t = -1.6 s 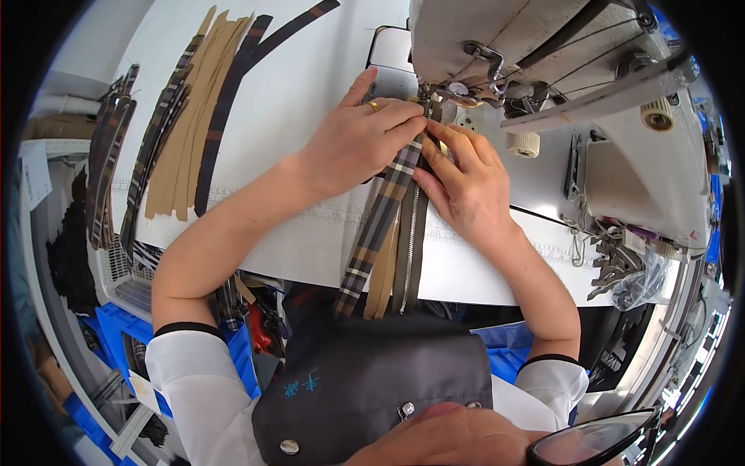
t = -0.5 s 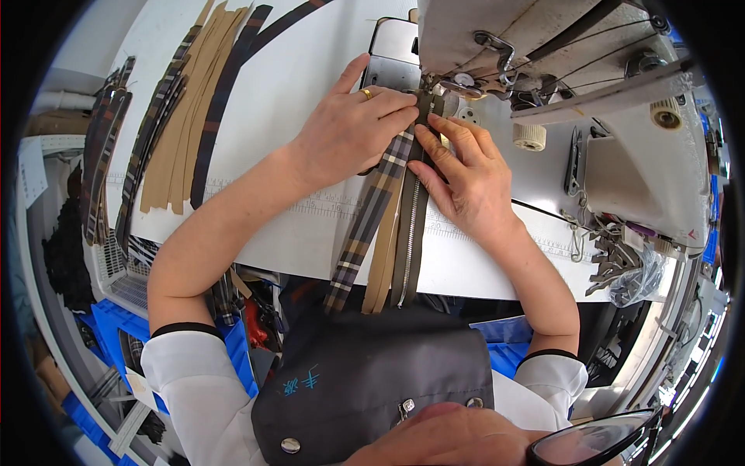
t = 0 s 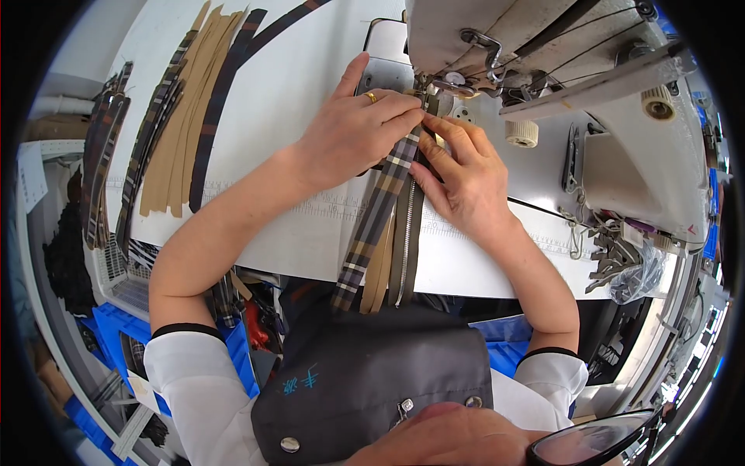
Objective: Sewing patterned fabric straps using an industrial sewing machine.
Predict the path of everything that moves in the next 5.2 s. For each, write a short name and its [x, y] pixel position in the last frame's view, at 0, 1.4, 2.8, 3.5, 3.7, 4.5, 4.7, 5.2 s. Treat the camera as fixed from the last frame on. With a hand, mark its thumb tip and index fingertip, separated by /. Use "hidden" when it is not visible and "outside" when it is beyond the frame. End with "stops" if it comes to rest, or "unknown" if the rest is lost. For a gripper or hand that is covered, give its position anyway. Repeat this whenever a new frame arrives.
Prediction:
plaid fabric strip: [377, 210] [387, 201] stops
tan fabric strip: [380, 262] [389, 279] [386, 282] [384, 285] stops
left hand: [393, 123]/[411, 114] [387, 127]/[413, 114] [378, 130]/[416, 109] [383, 127]/[416, 108] [381, 130]/[417, 111] [393, 140]/[421, 113] [384, 134]/[421, 112] [386, 128]/[424, 109]
right hand: [417, 167]/[422, 136] [419, 147]/[430, 106] [416, 149]/[435, 107] [427, 123]/[444, 95] [429, 143]/[434, 112] [434, 137]/[435, 106] [435, 135]/[436, 105] [456, 91]/[454, 95]

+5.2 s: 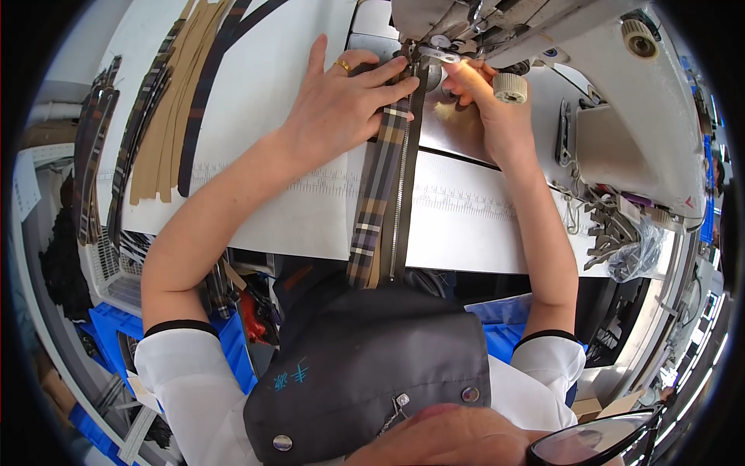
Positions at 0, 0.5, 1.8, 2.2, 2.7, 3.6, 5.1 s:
tan fabric strip: [376, 262] [377, 262] [373, 255] [373, 266] [367, 272] [367, 277] hidden
left hand: [375, 105]/[412, 84] [383, 111]/[414, 87] [364, 242]/[375, 216] [353, 246]/[367, 235] [354, 245]/[371, 237] [349, 246]/[370, 243] [380, 118]/[394, 93]
right hand: [444, 63]/[443, 69] [430, 77]/[444, 82] [413, 262]/[397, 249] [398, 265]/[377, 247] [401, 263]/[386, 248] [374, 285]/[377, 274] [388, 277]/[380, 249]

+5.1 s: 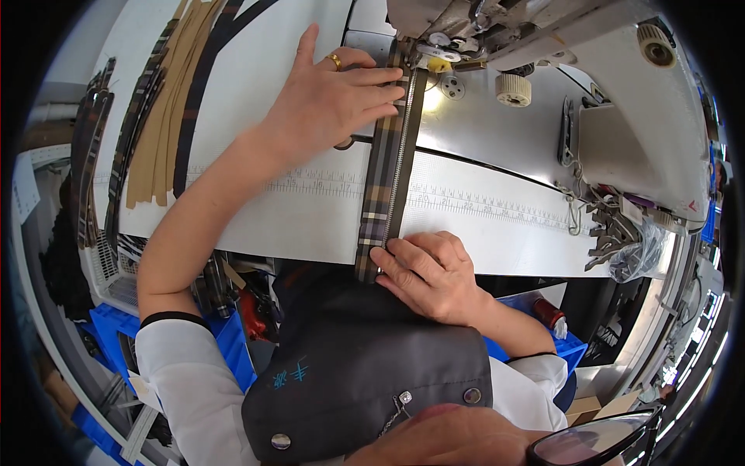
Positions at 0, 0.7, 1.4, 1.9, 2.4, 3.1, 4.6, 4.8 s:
plaid fabric strip: [382, 163] [387, 129] [395, 96] [393, 66] [396, 55] [399, 49] hidden hidden
olive metal zipper: [403, 161] [409, 129] [415, 96] [415, 78] [414, 72] [418, 71] [413, 53] hidden
left hand: [377, 116]/[392, 90] [379, 116]/[390, 87] [385, 123]/[393, 85] [381, 115]/[395, 84] [374, 102]/[394, 84] [376, 88]/[399, 75] [379, 78]/[394, 61] [361, 47]/[375, 38]
right hand: [387, 278]/[378, 251] [399, 232]/[388, 202] [408, 181]/[402, 147] [410, 142]/[407, 111] [413, 120]/[406, 92] [455, 81]/[445, 81] [434, 103]/[427, 77] [473, 129]/[471, 106]

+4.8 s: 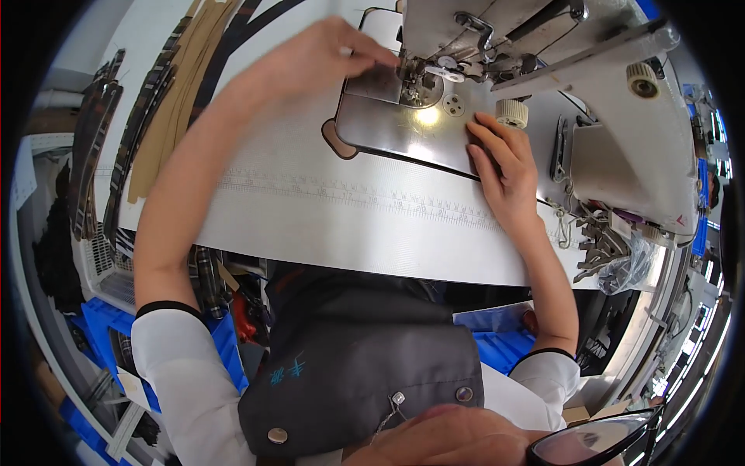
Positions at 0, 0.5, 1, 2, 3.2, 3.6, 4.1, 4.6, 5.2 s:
plaid fabric strip: hidden hidden outside [481, 182] [443, 206] [444, 201] [443, 206] [441, 208] [420, 192]
olive metal zipper: hidden hidden hidden [464, 179] [424, 197] [425, 194] [424, 199] [421, 199] [395, 190]
tan fabric strip: hidden hidden hidden [179, 134] [354, 216] [375, 204] [367, 201] [375, 192] [370, 206]
left hand: [368, 60]/[382, 52] outside outside [178, 102]/[173, 100] [353, 220]/[373, 176] [389, 147]/[399, 105] [388, 142]/[403, 101] [388, 135]/[401, 101] [376, 121]/[387, 107]
right hand: [470, 145]/[470, 123] [486, 151]/[484, 136] [477, 152]/[479, 128] [497, 139]/[480, 106] [479, 147]/[463, 122] [478, 148]/[466, 121] [476, 148]/[466, 120] [476, 148]/[469, 120] [433, 137]/[429, 124]

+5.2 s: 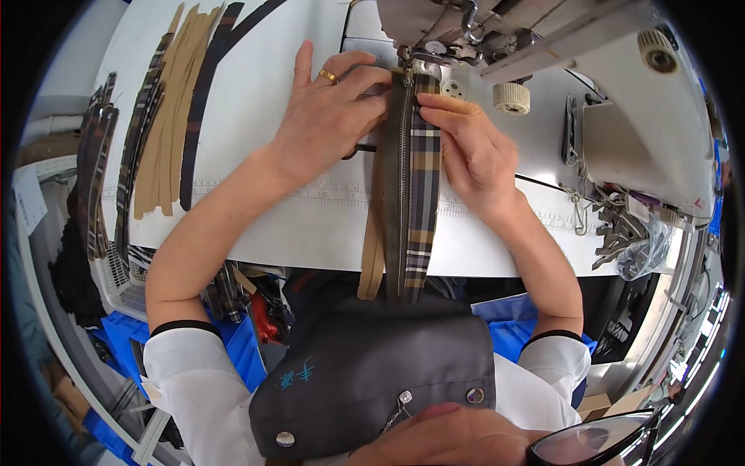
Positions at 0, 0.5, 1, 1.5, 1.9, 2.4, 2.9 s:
plaid fabric strip: [425, 186] [416, 191] [410, 190] [403, 202] [398, 200] [406, 206] [412, 200]
olive metal zipper: [399, 186] [393, 189] [389, 189] [383, 196] [378, 194] [390, 200] [394, 193]
tan fabric strip: [376, 204] [370, 209] [368, 203] [366, 200] [365, 192] [376, 197] [381, 186]
left hand: [374, 115]/[385, 100] [385, 110]/[397, 88] [381, 115]/[398, 93] [377, 115]/[396, 92] [376, 115]/[394, 92] [379, 110]/[399, 91] [155, 98]/[148, 98]
right hand: [434, 127]/[428, 115] [434, 130]/[423, 115] [430, 132]/[423, 116] [406, 151]/[407, 111] [399, 153]/[403, 109] [410, 146]/[408, 106] [413, 146]/[410, 107]

